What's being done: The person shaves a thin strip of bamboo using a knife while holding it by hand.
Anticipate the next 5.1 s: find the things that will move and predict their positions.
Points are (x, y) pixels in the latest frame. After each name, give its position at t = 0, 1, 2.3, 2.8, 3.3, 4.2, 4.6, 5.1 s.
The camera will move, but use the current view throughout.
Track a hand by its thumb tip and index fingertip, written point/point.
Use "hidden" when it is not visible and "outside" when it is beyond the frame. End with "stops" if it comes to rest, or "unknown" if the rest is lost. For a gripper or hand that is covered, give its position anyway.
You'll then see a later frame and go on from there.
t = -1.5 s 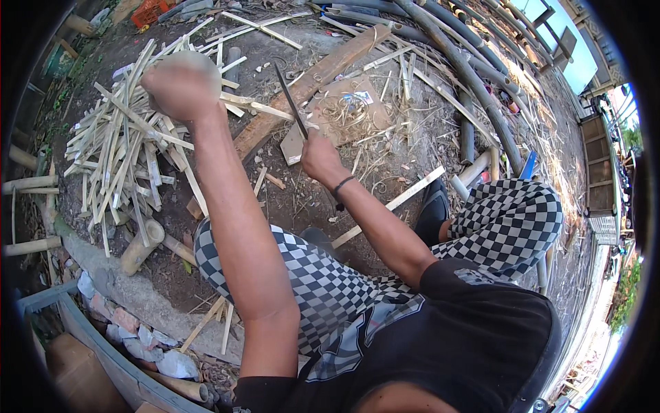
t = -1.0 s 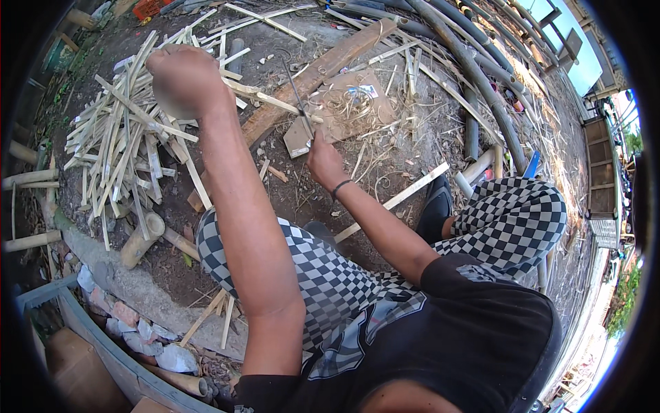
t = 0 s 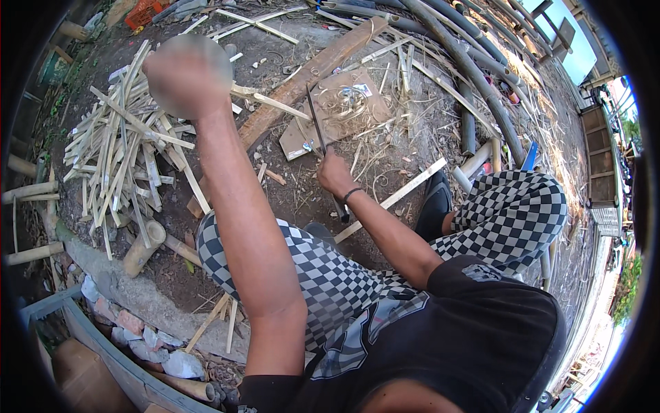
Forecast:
long dark-bladed knife: (321, 137) (272, 100) (278, 106) (315, 112) (300, 116) (326, 130) (317, 126) (327, 138)
thin bamboo strip: (245, 92) (253, 93) (246, 93) (261, 86) (248, 91) (262, 82) (250, 86) (256, 85)
left hand: (155, 53)/(173, 67) (168, 44)/(181, 67) (159, 48)/(174, 69) (174, 34)/(186, 57) (163, 44)/(175, 64) (181, 31)/(193, 50) (170, 39)/(181, 58) (175, 33)/(186, 54)
right hand: (326, 162)/(330, 153) (288, 136)/(292, 121) (296, 140)/(298, 130) (316, 136)/(319, 127) (307, 142)/(311, 132) (326, 146)/(332, 140) (323, 154)/(328, 143) (328, 166)/(335, 157)

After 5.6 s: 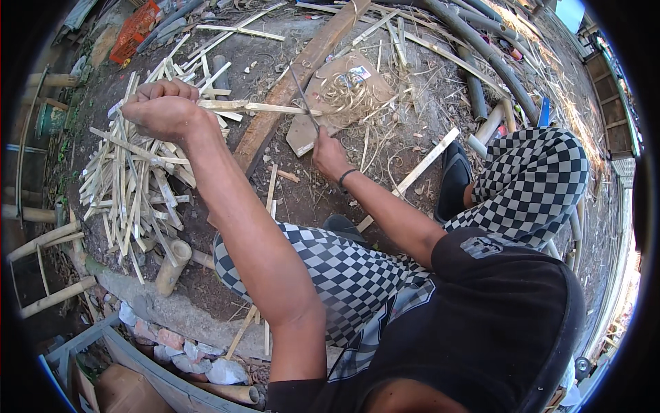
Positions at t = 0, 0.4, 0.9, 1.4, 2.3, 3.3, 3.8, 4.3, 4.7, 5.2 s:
long dark-bladed knife: (311, 119) (332, 126) (266, 101) (293, 103) (277, 108) (310, 125) (332, 132) (282, 107) (264, 108) (252, 110)
thin bamboo strip: (229, 104) (232, 95) (233, 96) (245, 93) (231, 102) (226, 103) (234, 94) (233, 89) (234, 92) (226, 105)
left hand: (137, 90)/(158, 100) (137, 82)/(156, 90) (149, 63)/(165, 86) (153, 60)/(169, 80) (137, 77)/(153, 95) (137, 72)/(154, 92) (142, 61)/(161, 71) (119, 66)/(163, 55) (126, 65)/(160, 84) (134, 94)/(156, 99)
right hand: (319, 140)/(321, 132) (333, 144)/(338, 140) (285, 131)/(291, 127) (301, 126)/(304, 119) (298, 137)/(299, 129) (320, 151)/(322, 141) (339, 153)/(340, 148) (297, 133)/(301, 129) (282, 135)/(285, 126) (279, 136)/(279, 126)

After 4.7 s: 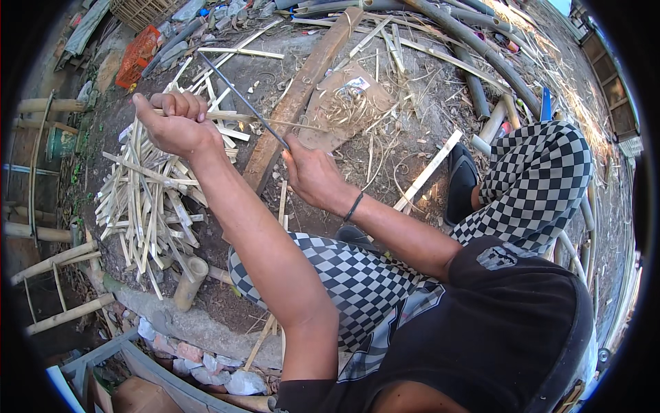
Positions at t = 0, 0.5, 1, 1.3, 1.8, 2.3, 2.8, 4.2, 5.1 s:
long dark-bladed knife: (269, 128) (258, 130) (262, 137) (264, 138) (295, 126) (309, 133) (321, 147) (292, 131) (297, 132)
thin bamboo strip: (237, 117) (232, 129) (232, 137) (230, 135) (235, 129) (232, 134) (224, 135) (232, 131) (231, 125)
left hand: (135, 97)/(169, 113) (145, 122)/(166, 126) (143, 138)/(162, 136) (140, 136)/(158, 140) (140, 131)/(160, 135) (140, 130)/(159, 138) (138, 130)/(156, 136) (142, 118)/(158, 132) (139, 106)/(155, 121)
right hand: (288, 153)/(290, 144) (285, 154)/(285, 144) (287, 153)/(282, 139) (288, 157)/(285, 146) (306, 148)/(306, 139) (326, 150)/(323, 142) (334, 166)/(334, 157) (308, 148)/(309, 141) (310, 154)/(311, 147)

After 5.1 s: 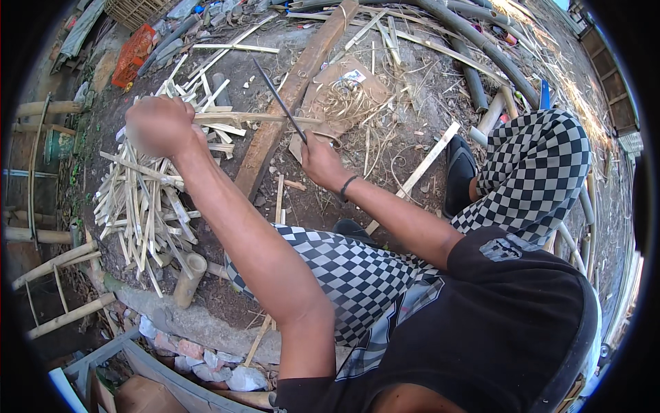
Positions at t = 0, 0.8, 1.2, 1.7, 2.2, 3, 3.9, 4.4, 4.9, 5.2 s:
long dark-bladed knife: (295, 124) (334, 126) (338, 132) (263, 121) (268, 123) (261, 130) (315, 122) (312, 130) (271, 122) (283, 129)
left hand: (138, 99)/(153, 113) (149, 92)/(164, 104) (143, 92)/(166, 99) (136, 113)/(158, 112) (138, 113)/(156, 115) (133, 127)/(154, 127) (147, 105)/(161, 114) (138, 109)/(152, 123) (144, 88)/(157, 115) (135, 108)/(150, 132)
right hand: (309, 146)/(310, 139) (335, 139)/(336, 131) (344, 153)/(347, 147) (279, 138)/(281, 127) (284, 142)/(285, 132) (285, 149)/(282, 135) (321, 135)/(322, 131) (323, 146)/(324, 139) (284, 147)/(287, 137) (299, 146)/(301, 137)

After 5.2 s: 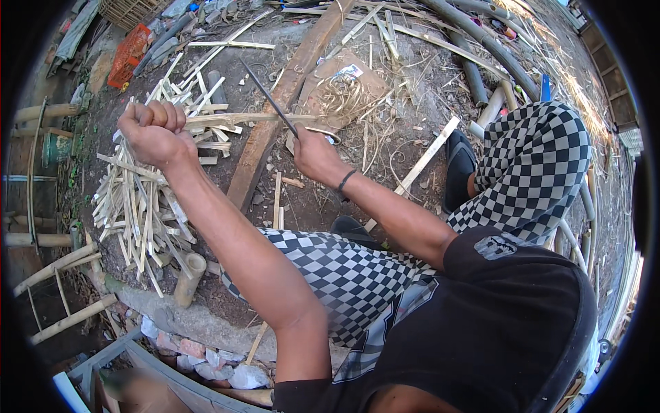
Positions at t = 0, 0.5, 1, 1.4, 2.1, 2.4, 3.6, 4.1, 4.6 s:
long dark-bladed knife: (285, 120) (325, 125) (317, 120) (310, 115) (334, 117) (339, 126) (329, 126) (316, 129) (335, 128)
thin bamboo strip: (225, 119) (232, 98) (231, 99) (239, 105) (247, 92) (247, 91) (226, 100) (220, 111) (229, 105)
left hand: (130, 101)/(145, 125) (141, 68)/(153, 94) (152, 56)/(164, 94) (153, 67)/(162, 102) (153, 58)/(163, 90) (161, 52)/(170, 86) (127, 91)/(155, 98) (133, 102)/(153, 103) (128, 99)/(158, 97)
right hand: (301, 138)/(303, 128) (324, 145)/(329, 139) (322, 140)/(326, 134) (317, 130)/(318, 124) (335, 135)/(337, 131) (342, 143)/(345, 139) (332, 143)/(336, 141) (324, 147)/(327, 143) (340, 144)/(344, 142)

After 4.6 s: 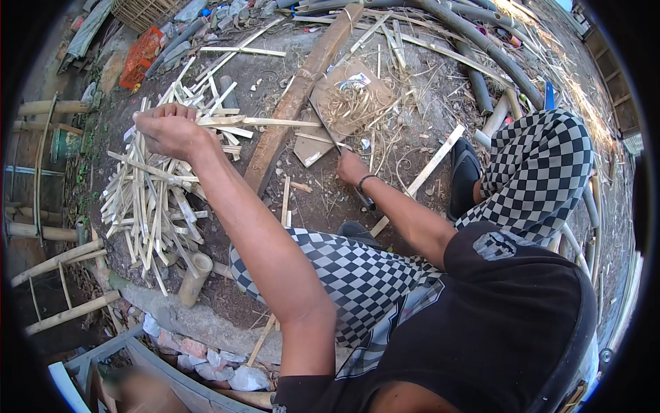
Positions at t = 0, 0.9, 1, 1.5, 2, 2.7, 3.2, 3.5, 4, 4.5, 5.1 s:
long dark-bladed knife: (334, 141) (267, 128) (287, 123) (271, 131) (288, 124) (291, 124) (279, 130) (284, 125) (298, 123) (325, 123) (323, 133)
thin bamboo strip: (231, 121) (231, 119) (237, 114) (228, 125) (222, 124) (225, 127) (220, 130) (219, 130) (228, 122) (228, 123) (225, 129)
left hand: (136, 113)/(164, 113) (147, 101)/(163, 121) (152, 93)/(169, 116) (146, 107)/(165, 128) (149, 97)/(165, 120) (154, 100)/(168, 124) (155, 107)/(169, 130) (154, 106)/(170, 131) (158, 94)/(174, 117) stops
right hand: (339, 156)/(343, 155) (289, 151)/(288, 141) (300, 143)/(300, 135) (296, 149)/(295, 140) (304, 146)/(305, 143) (297, 135)/(299, 132) (292, 146)/(291, 139) (300, 141)/(301, 137) (309, 140)/(310, 136) (330, 135)/(330, 132) (332, 150)/(336, 147)

